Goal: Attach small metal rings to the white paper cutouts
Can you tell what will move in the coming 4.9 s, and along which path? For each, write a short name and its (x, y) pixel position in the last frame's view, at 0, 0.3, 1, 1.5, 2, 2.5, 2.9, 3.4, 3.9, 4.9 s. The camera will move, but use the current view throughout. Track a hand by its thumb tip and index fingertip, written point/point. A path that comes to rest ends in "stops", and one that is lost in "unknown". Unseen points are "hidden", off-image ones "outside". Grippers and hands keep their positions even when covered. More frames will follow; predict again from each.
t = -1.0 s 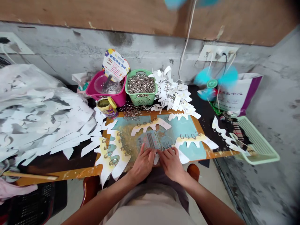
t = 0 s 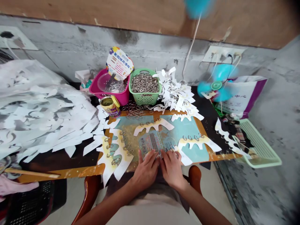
white paper cutout with metal rings: (158, 157) (159, 157) (162, 157) (154, 155) (152, 154) (154, 159) (154, 154) (155, 155) (153, 155) (151, 150)
left hand: (158, 165)/(161, 160) (157, 165)/(160, 159) (156, 166)/(160, 159) (151, 168)/(152, 159) (154, 153)/(156, 154) unknown
right hand: (163, 159)/(160, 151) (164, 160)/(159, 150) (176, 152)/(173, 146) (162, 153)/(163, 153) (159, 158)/(159, 141) (159, 157)/(162, 141) (160, 154)/(161, 140) (158, 149)/(160, 157) (155, 152)/(162, 158) (158, 142)/(158, 147)

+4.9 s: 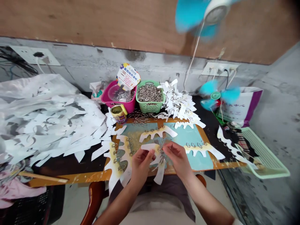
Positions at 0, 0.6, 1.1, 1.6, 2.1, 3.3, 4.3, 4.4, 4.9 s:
white paper cutout with metal rings: (158, 155) (157, 154) (158, 153) (161, 140) (165, 130) (163, 129) (161, 132) stops
left hand: (154, 151)/(153, 154) (150, 148)/(150, 149) (151, 146)/(151, 146) (158, 131)/(156, 136) (161, 121)/(157, 125) (159, 122)/(158, 123) (160, 123)/(158, 127) (160, 123)/(158, 127) (160, 125)/(157, 124)
right hand: (165, 147)/(165, 152) (164, 147)/(164, 152) (165, 142)/(163, 144) (164, 132)/(164, 130) (169, 126)/(169, 126) (169, 122)/(169, 125) (167, 126)/(167, 126) (168, 126)/(168, 126) (165, 128)/(164, 128)

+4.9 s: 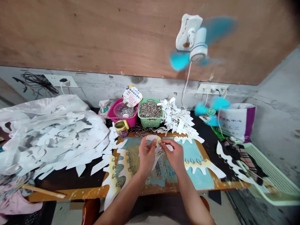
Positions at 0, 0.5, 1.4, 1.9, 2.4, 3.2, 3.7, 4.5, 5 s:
white paper cutout with metal rings: (158, 146) (166, 169) (158, 177) (158, 178) (158, 178) (158, 178) (159, 177) (158, 180) (155, 179)
left hand: (157, 139)/(155, 139) (160, 165)/(157, 159) (154, 172)/(157, 174) (153, 174)/(156, 167) (153, 173)/(158, 168) (155, 170)/(158, 168) (155, 171)/(157, 169) (155, 174)/(158, 173) (155, 171)/(155, 172)
right hand: (162, 142)/(161, 142) (167, 160)/(166, 163) (163, 175)/(157, 173) (161, 175)/(157, 176) (163, 178)/(157, 176) (164, 184)/(156, 176) (166, 177)/(163, 171) (162, 180)/(157, 174) (161, 186)/(154, 178)

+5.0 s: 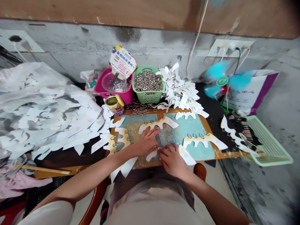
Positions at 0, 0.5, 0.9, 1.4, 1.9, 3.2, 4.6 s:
left hand: (156, 147)/(156, 147) (152, 153)/(156, 150) (154, 149)/(158, 150) (152, 150)/(155, 150) (150, 149)/(155, 145) (151, 157)/(155, 155) (160, 150)/(152, 159)
right hand: (163, 159)/(156, 153) (162, 159)/(156, 152) (162, 156)/(156, 149) (160, 153)/(155, 146) (161, 156)/(158, 155) (159, 157)/(159, 158) (167, 155)/(172, 157)

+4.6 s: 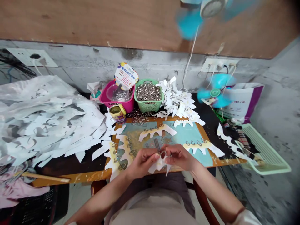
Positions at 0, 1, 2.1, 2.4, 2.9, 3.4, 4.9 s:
left hand: (160, 155)/(152, 164) (161, 158)/(160, 167) (151, 158)/(149, 149) (152, 159)/(152, 152) (156, 160)/(158, 162) (154, 159)/(156, 156) (154, 165)/(159, 157)
right hand: (165, 160)/(170, 162) (167, 156)/(167, 162) (168, 158)/(162, 152) (166, 162)/(159, 153) (167, 162)/(162, 151) (164, 163)/(161, 150) (163, 167)/(158, 162)

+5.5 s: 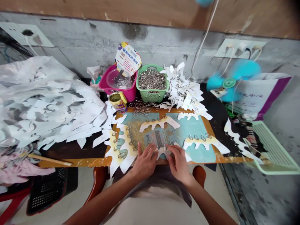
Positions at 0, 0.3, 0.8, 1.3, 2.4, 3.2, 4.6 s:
white paper cutout with metal rings: (162, 152) (159, 152) (162, 152) (167, 152) (169, 153) stops
left hand: (156, 159)/(159, 154) (156, 160)/(160, 153) (153, 153)/(156, 151) (173, 146)/(177, 146) (168, 152)/(173, 151) (170, 152)/(176, 148) (172, 151)/(175, 152)
right hand: (171, 157)/(168, 147) (162, 158)/(158, 149) (179, 158)/(175, 149) (182, 157)/(179, 148) (182, 158)/(174, 152) (182, 154)/(178, 149) (178, 155)/(176, 155)

